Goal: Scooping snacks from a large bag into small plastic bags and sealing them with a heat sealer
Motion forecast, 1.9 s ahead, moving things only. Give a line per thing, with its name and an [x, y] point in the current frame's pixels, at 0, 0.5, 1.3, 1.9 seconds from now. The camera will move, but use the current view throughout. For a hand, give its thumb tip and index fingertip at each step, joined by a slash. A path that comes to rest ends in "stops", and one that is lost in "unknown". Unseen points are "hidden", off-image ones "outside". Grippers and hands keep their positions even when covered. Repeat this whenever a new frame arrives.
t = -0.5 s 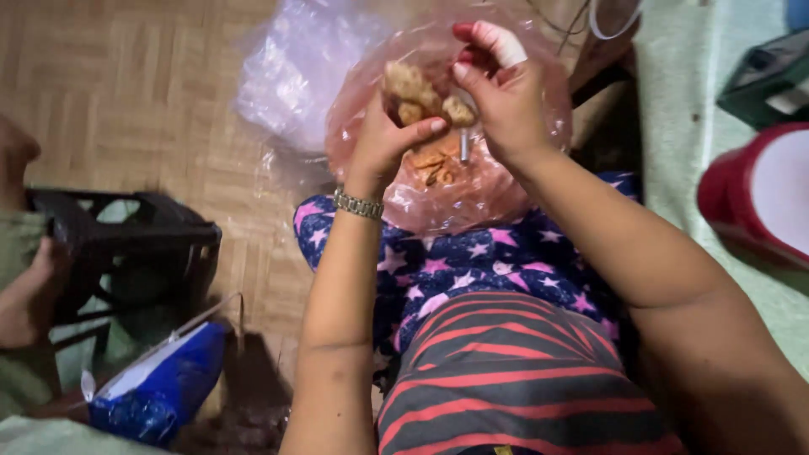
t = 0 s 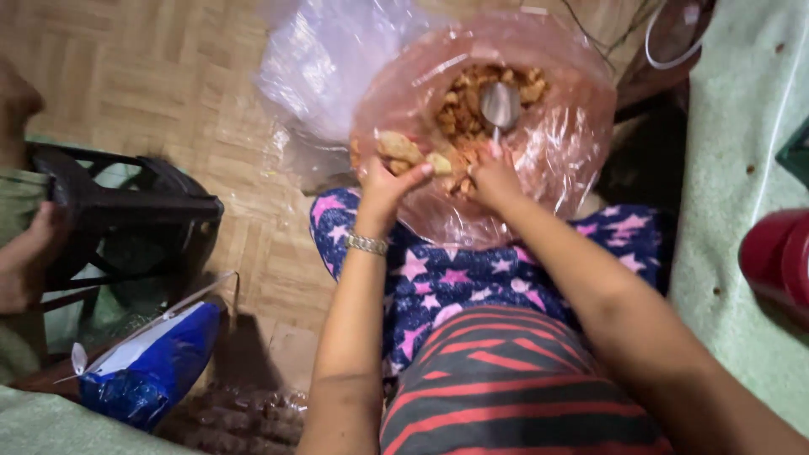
small clear plastic bag of snacks: [407, 153] [442, 131] outside outside
left hand: [442, 171]/[411, 142] [455, 167]/[434, 127] outside outside
right hand: [469, 189]/[472, 169] [519, 110]/[532, 79] outside outside

